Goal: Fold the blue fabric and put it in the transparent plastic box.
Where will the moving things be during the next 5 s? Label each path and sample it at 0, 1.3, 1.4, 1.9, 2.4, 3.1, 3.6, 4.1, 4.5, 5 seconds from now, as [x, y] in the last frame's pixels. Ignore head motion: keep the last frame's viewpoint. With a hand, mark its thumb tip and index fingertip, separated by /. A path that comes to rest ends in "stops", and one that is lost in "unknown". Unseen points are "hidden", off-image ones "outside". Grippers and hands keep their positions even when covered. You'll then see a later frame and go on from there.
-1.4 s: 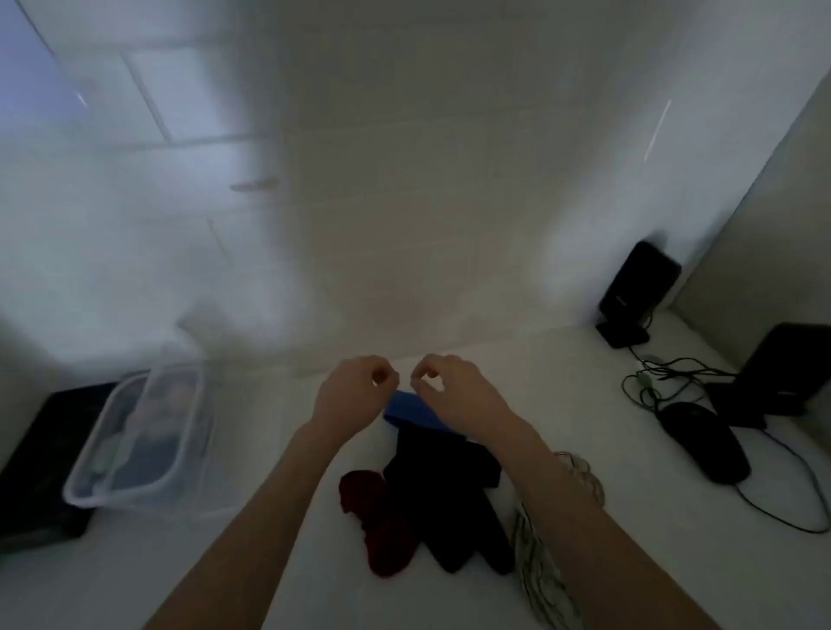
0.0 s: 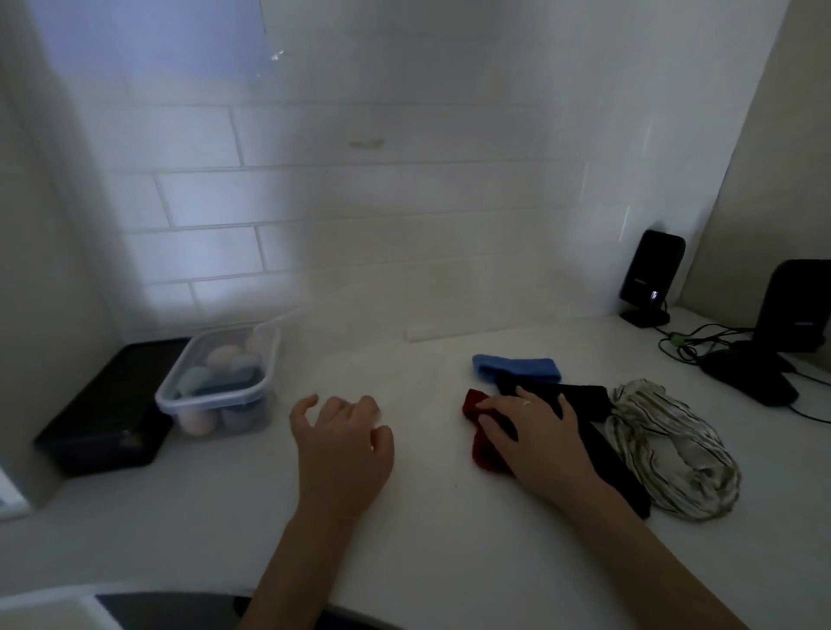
blue fabric headband: [515, 368] [453, 327] [417, 337] [409, 341] [403, 344] [391, 361] [374, 358] [375, 383] [342, 425] [338, 441]
left hand: [372, 428]/[374, 429] [396, 412]/[394, 396] [396, 384]/[388, 364] [396, 345]/[404, 333] [400, 347]/[402, 359] [381, 341]/[400, 350] [369, 337]/[367, 319] [303, 340]/[331, 354] [306, 366]/[326, 379] [304, 368]/[321, 383]
right hand: [484, 411]/[476, 401] [420, 305]/[439, 305] [381, 308]/[404, 310] [405, 317]/[390, 327] [399, 336]/[385, 330] [396, 355]/[371, 342] [387, 373]/[355, 332] [374, 367]/[381, 385] [340, 416]/[356, 413] [319, 436]/[313, 426]

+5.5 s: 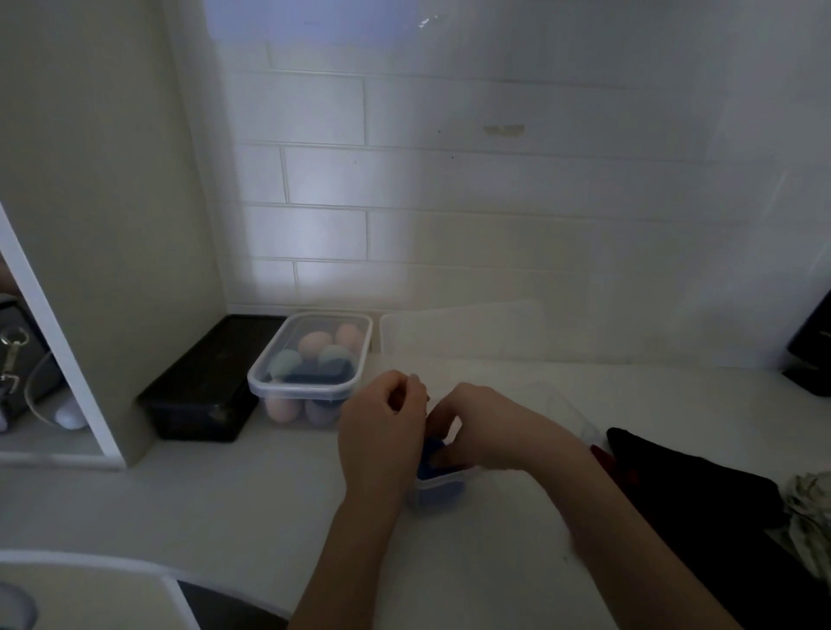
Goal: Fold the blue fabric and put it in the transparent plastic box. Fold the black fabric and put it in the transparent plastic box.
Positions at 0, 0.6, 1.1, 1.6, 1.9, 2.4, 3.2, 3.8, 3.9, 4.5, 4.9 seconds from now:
black fabric headband: [701, 478] [701, 478] [698, 477] [677, 401] [682, 333] [646, 365] [649, 381] [606, 376] [596, 371] [609, 383] [548, 371]
left hand: [411, 373]/[419, 397] [396, 371]/[415, 392] [491, 364]/[493, 393] [624, 358]/[608, 348] [630, 326]/[640, 313] [601, 325]/[654, 342] [656, 375]/[675, 383] [585, 345]/[629, 345] [566, 337]/[619, 338] [625, 408]/[621, 353] [546, 400]/[539, 375]
right hand: [425, 458]/[413, 441] [454, 427]/[455, 429] [674, 465]/[680, 429] [648, 358]/[672, 362] [699, 299]/[691, 292] [631, 359]/[638, 287] [615, 349]/[595, 341] [602, 389]/[579, 350] [597, 390]/[571, 350] [595, 362]/[589, 350] [553, 381]/[547, 352]

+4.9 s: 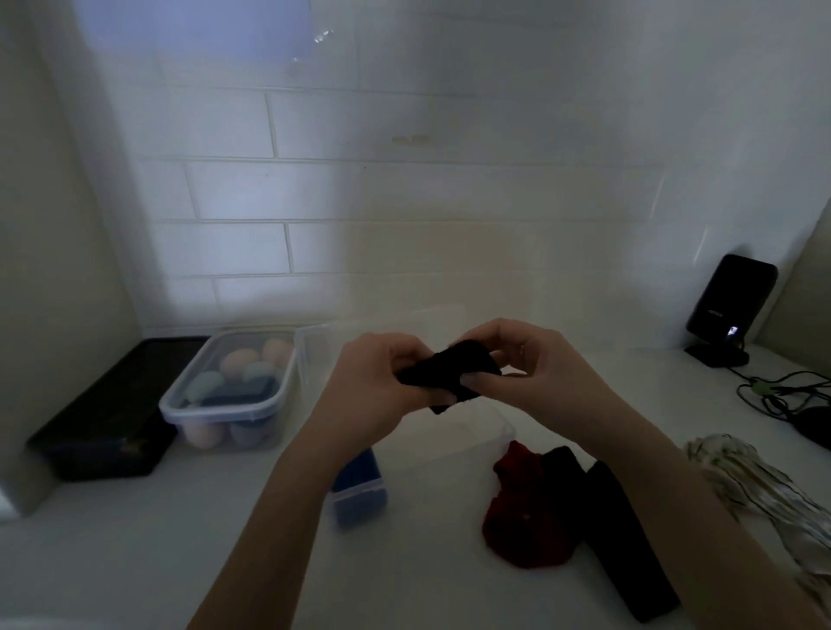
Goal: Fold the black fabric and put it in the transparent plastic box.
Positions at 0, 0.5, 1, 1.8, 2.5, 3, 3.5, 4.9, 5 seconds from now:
black fabric headband: [449, 372] [393, 425] [386, 450] [393, 460] [405, 458] [397, 454] stops
black fabric headband: hidden hidden hidden hidden hidden hidden [682, 536] [583, 380] [572, 376]
left hand: [457, 398]/[449, 375] [366, 430]/[372, 432] [383, 443]/[347, 469] [375, 447]/[380, 449] [374, 448]/[372, 450] [357, 398]/[389, 405] [562, 485]/[582, 457] [589, 373]/[600, 401] [578, 361]/[598, 394]
right hand: [461, 379]/[453, 353] [406, 421]/[404, 416] [397, 461]/[391, 453] [393, 456]/[385, 442] [414, 443]/[398, 448] [499, 380]/[468, 380] [572, 454]/[565, 434] [577, 355]/[567, 346] [567, 366]/[552, 353]

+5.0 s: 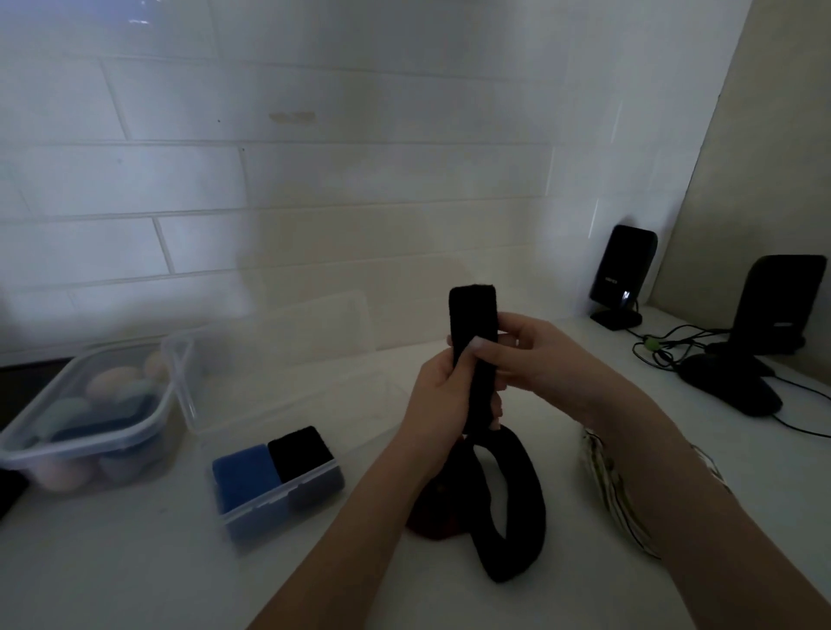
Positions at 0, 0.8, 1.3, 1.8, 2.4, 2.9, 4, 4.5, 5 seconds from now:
black fabric headband: [474, 353] [466, 368] [471, 361] [481, 349] [467, 357] [336, 380] [331, 445] [330, 451] [334, 456]
left hand: [479, 338]/[500, 368] [460, 344]/[488, 336] [492, 358]/[500, 335] [491, 357]/[493, 344] [467, 370]/[465, 367] [342, 340]/[348, 335] [310, 431]/[332, 426] [303, 439]/[329, 439] [307, 440]/[330, 441]
right hand: [470, 344]/[456, 332] [483, 361]/[439, 338] [500, 332]/[491, 336] [470, 325]/[477, 333] [474, 339]/[464, 339] [371, 377]/[386, 384] [343, 443]/[368, 424] [362, 442]/[350, 445] [348, 448]/[349, 438]

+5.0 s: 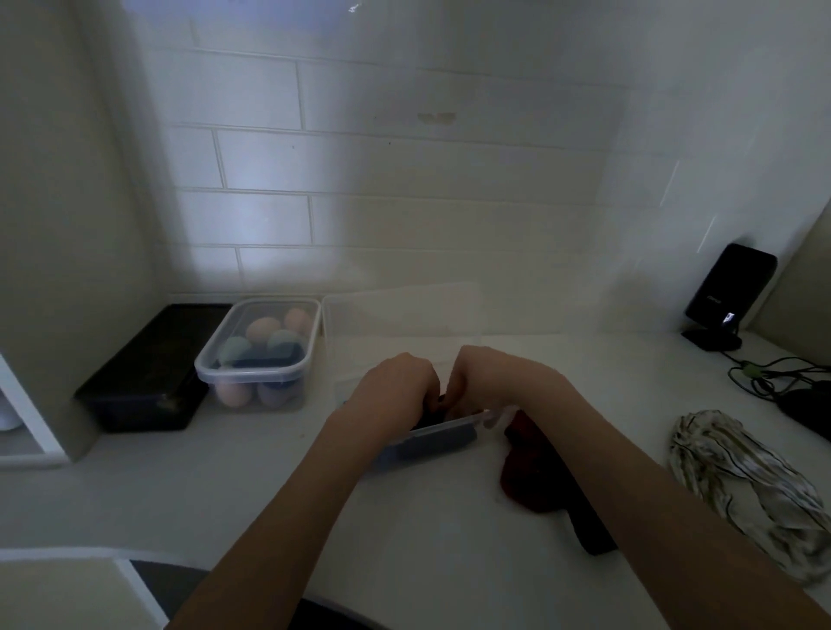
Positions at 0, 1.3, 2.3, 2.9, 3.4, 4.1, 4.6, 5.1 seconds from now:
black fabric headband: [444, 418] [502, 414] stops
black fabric headband: [587, 517] [615, 457] [613, 380] [597, 380] [594, 365] [593, 353] [510, 362] [488, 393]
left hand: [417, 401]/[432, 406] [572, 380]/[584, 354] [606, 365]/[629, 392] [574, 361]/[611, 370] [555, 327]/[602, 341] [591, 357]/[578, 347] [491, 333]/[483, 338] [480, 374]/[466, 389]
right hand: [450, 415]/[448, 407] [596, 404]/[574, 397] [584, 344]/[574, 336] [580, 368]/[553, 334] [603, 347]/[543, 332] [590, 325]/[574, 301] [545, 339]/[535, 341] [522, 385]/[481, 382]

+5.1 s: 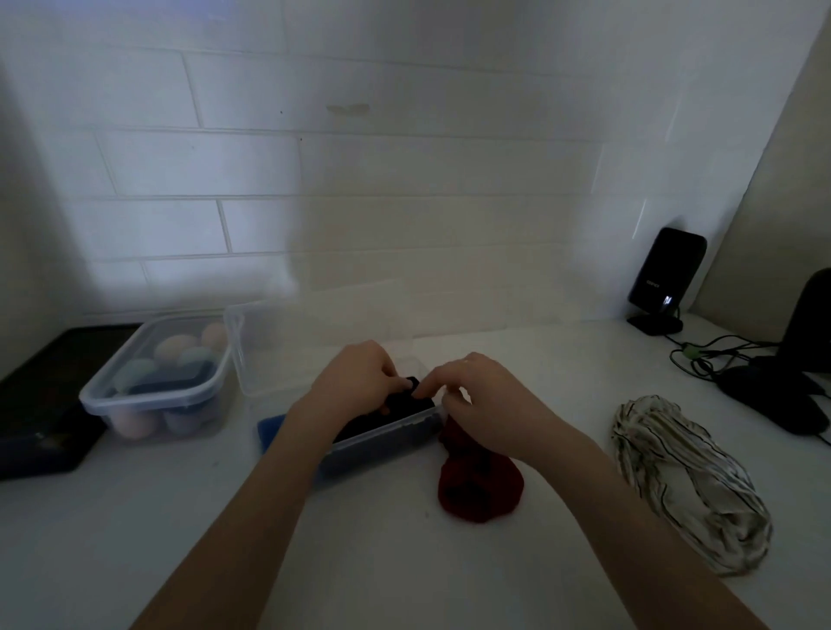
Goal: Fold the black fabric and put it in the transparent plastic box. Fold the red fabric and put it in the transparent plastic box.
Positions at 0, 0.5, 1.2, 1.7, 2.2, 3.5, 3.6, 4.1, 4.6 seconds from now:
black fabric headband: [409, 399] [408, 405] [403, 411] [412, 416] [424, 425] [485, 433] stops
red fabric scrunchie: [478, 478] [478, 478] [478, 478] [478, 478] [493, 484] [431, 343] [435, 343] [422, 357] [365, 383]
transparent plastic box with hinged lid: [351, 426] [351, 424] [350, 424] [353, 429] [363, 428] [420, 446] stops
left hand: [413, 379]/[400, 396] [380, 388]/[398, 387] [372, 394]/[407, 395] [385, 398]/[406, 402] [396, 395]/[421, 399] [409, 319]/[405, 283] [423, 327]/[416, 291] [413, 357]/[425, 319] [364, 375]/[343, 338]
right hand: [453, 387]/[411, 387] [445, 411]/[403, 403] [446, 417]/[419, 416] [452, 410]/[420, 420] [469, 445]/[481, 437] [434, 345]/[429, 301] [439, 336]/[429, 288] [420, 349]/[410, 318] [379, 375]/[392, 353]

